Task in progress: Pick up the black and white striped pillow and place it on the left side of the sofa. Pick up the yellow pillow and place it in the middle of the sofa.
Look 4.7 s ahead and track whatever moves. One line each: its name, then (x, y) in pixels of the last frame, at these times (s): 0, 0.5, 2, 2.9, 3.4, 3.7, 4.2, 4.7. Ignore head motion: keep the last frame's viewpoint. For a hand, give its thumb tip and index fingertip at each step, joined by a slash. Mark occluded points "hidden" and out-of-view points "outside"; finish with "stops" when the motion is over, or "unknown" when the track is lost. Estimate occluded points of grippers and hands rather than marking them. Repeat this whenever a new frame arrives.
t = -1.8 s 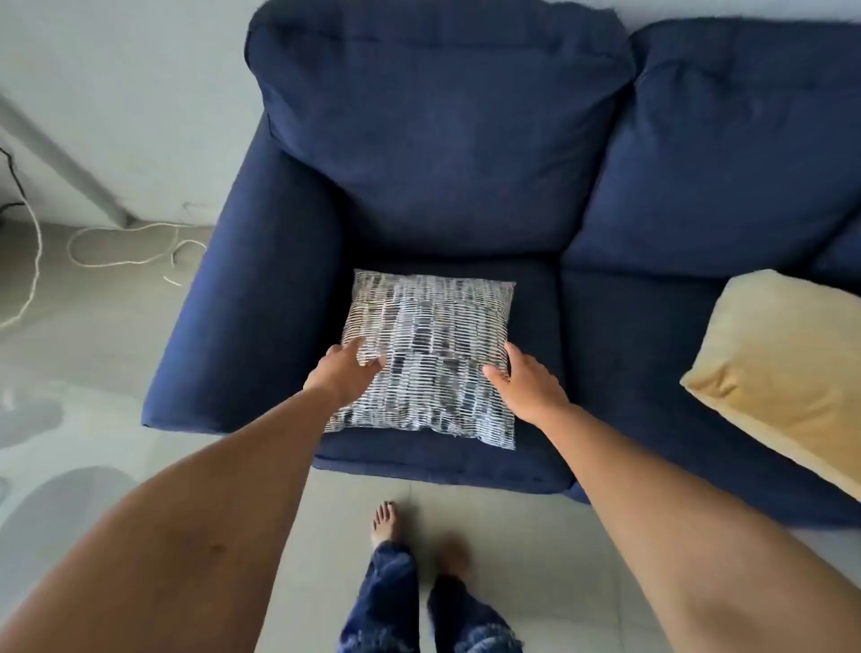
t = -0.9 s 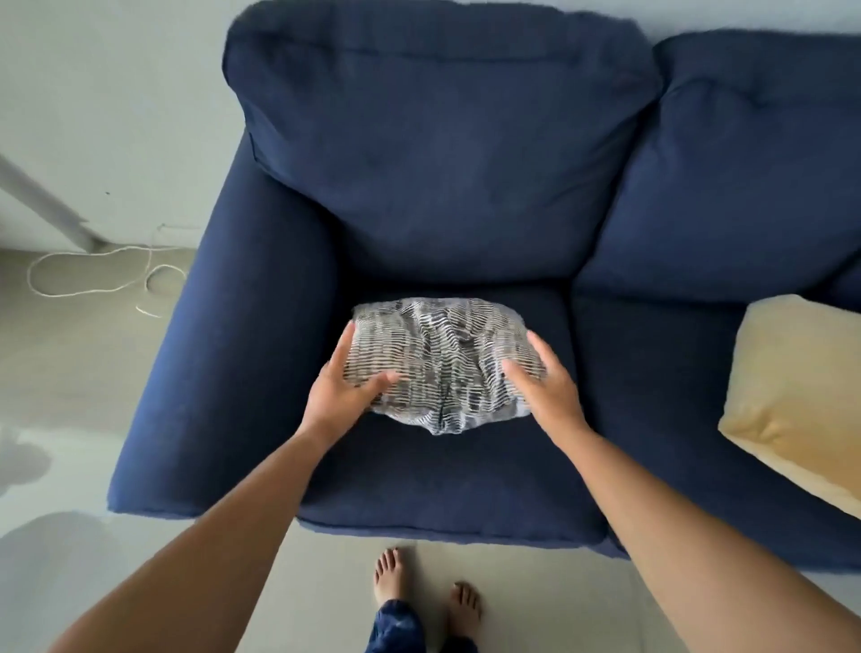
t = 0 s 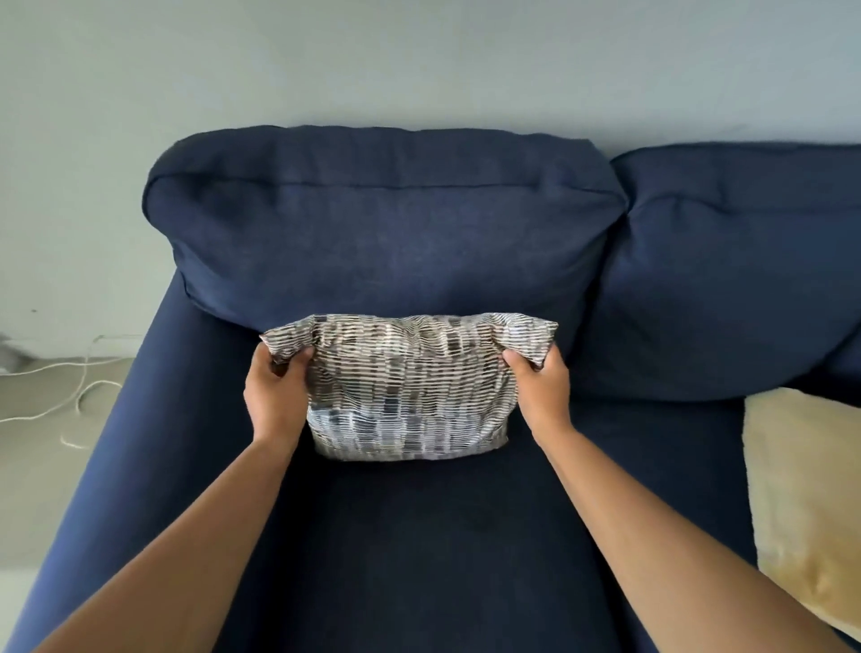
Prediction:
black and white striped pillow: (409, 385) (411, 359) (572, 387) stops
yellow pillow: (810, 498) (810, 498) (810, 498) (849, 542) (820, 386) (732, 386) (756, 381) (751, 380)
left hand: (307, 350)/(303, 342) (317, 302)/(284, 283) outside outside/(832, 499) outside (758, 440)/(735, 414) (788, 403)/(767, 384) outside
right hand: (507, 352)/(517, 340) (498, 308)/(529, 285) outside outside outside outside outside outside

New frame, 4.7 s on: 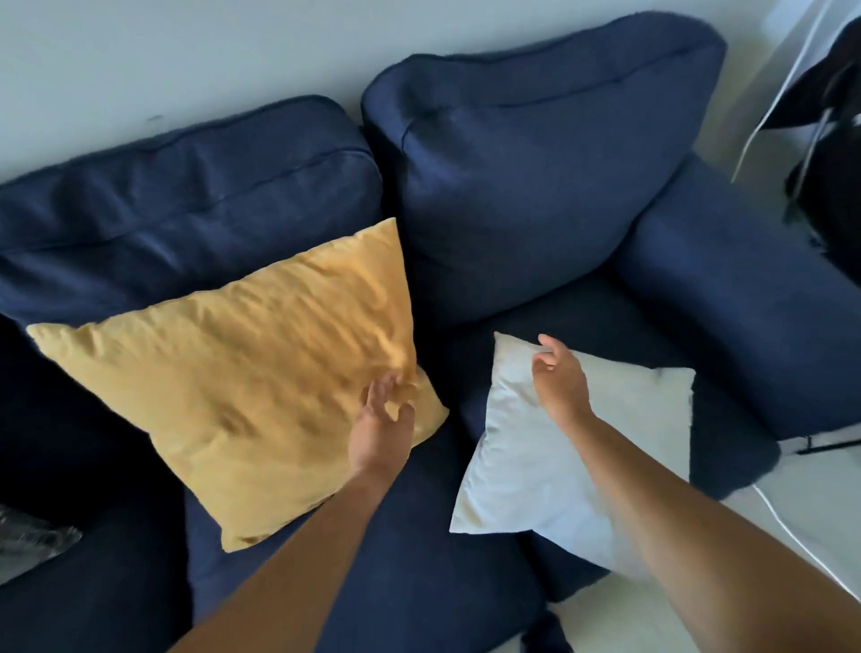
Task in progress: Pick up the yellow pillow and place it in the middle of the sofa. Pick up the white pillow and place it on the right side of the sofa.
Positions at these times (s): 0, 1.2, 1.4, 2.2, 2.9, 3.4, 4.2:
white pillow: (579, 447) (564, 313) (540, 296) (525, 296) (603, 231) (598, 238) (577, 243)
left hand: (405, 403)/(401, 372) (542, 264)/(512, 222) (550, 240)/(548, 194) (472, 266)/(402, 284) (532, 193)/(518, 196) (502, 196)/(517, 206) (585, 249)/(567, 217)
right hand: (542, 361)/(541, 335) (642, 287)/(654, 285) (624, 286)/(652, 268) (544, 206)/(580, 169) (658, 161)/(655, 148) (660, 161)/(660, 167) (589, 249)/(581, 214)

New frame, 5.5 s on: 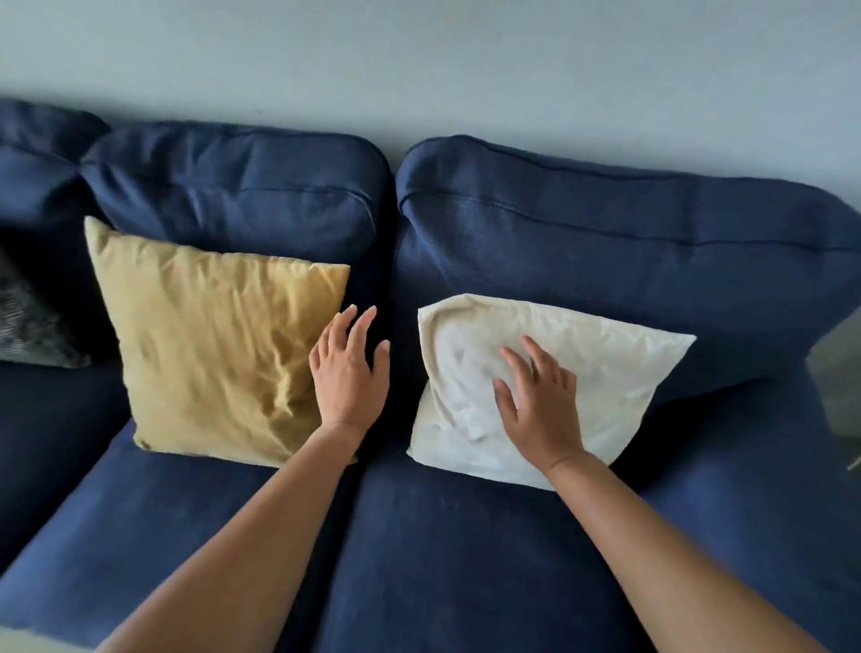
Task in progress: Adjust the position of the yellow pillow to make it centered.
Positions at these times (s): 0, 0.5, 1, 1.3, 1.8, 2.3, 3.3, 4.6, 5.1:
yellow pillow: (222, 347) (222, 347) (237, 347) (230, 347) (234, 335) (229, 331) (271, 326) (279, 331) (285, 340)
left hand: (382, 343)/(368, 311) (88, 294)/(79, 289) (104, 254)/(90, 253) (96, 253)/(80, 227) (80, 220)/(67, 204) (36, 212)/(41, 202) (145, 256)/(148, 225) (159, 295)/(158, 252) (109, 258)/(113, 222)
right hand: (500, 380)/(508, 352) (316, 300)/(347, 295) (299, 285)/(330, 275) (284, 279)/(308, 263) (289, 263)/(323, 261) (297, 250)/(289, 258) (268, 290)/(283, 255) (234, 298)/(245, 257) (197, 270)/(231, 244)

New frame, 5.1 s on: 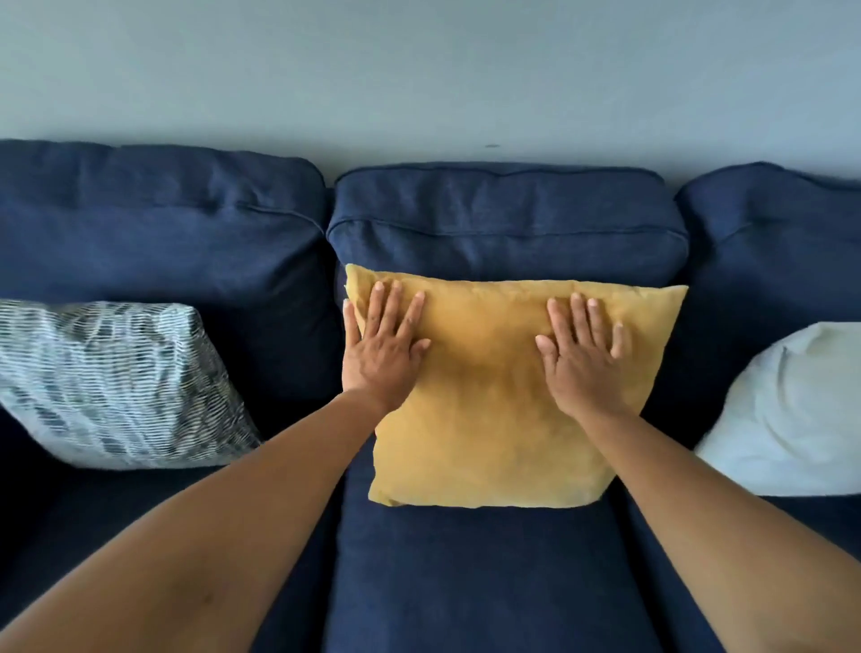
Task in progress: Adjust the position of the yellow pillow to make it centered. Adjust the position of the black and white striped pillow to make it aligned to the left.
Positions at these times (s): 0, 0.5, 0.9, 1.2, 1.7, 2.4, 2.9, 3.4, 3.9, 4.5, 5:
black and white striped pillow: (118, 386) (118, 386) (118, 386) (118, 386) (139, 384) (138, 404) (138, 392) (127, 389) (155, 383) stops
yellow pillow: (495, 388) (528, 399) stops
left hand: (425, 335)/(417, 290) (300, 353)/(297, 322) (137, 392)/(143, 366) (14, 380)/outside outside outside outside outside (38, 346)/(33, 306) (19, 339)/(12, 297) outside
right hand: (545, 335)/(560, 300) (424, 360)/(442, 340) (291, 354)/(309, 333) (204, 352)/(233, 339) (180, 344)/(191, 348) (187, 346)/(201, 353) (206, 326)/(208, 337) (195, 321)/(211, 319) (147, 361)/(174, 322) (180, 334)/(221, 302) (209, 324)/(244, 334)

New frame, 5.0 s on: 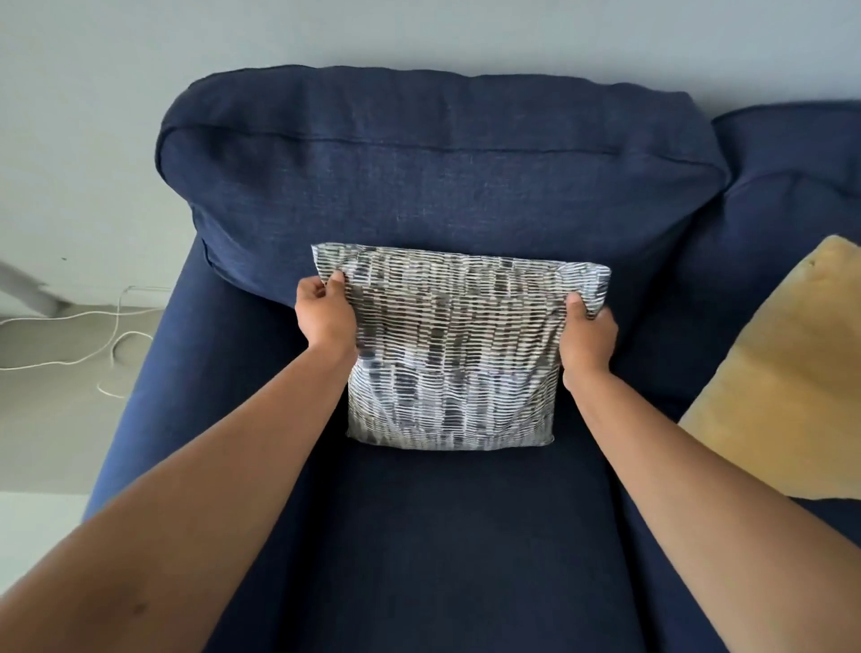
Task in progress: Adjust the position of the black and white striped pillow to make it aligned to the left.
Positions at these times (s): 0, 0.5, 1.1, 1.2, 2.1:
left hand: (332, 274)/(338, 287) (315, 271)/(299, 262) (332, 260)/(321, 232) (344, 270)/(334, 244) (397, 323)/(390, 274)
right hand: (574, 293)/(583, 304) (602, 295)/(617, 295) (595, 300)/(581, 290) (600, 287)/(588, 277) (531, 324)/(547, 281)

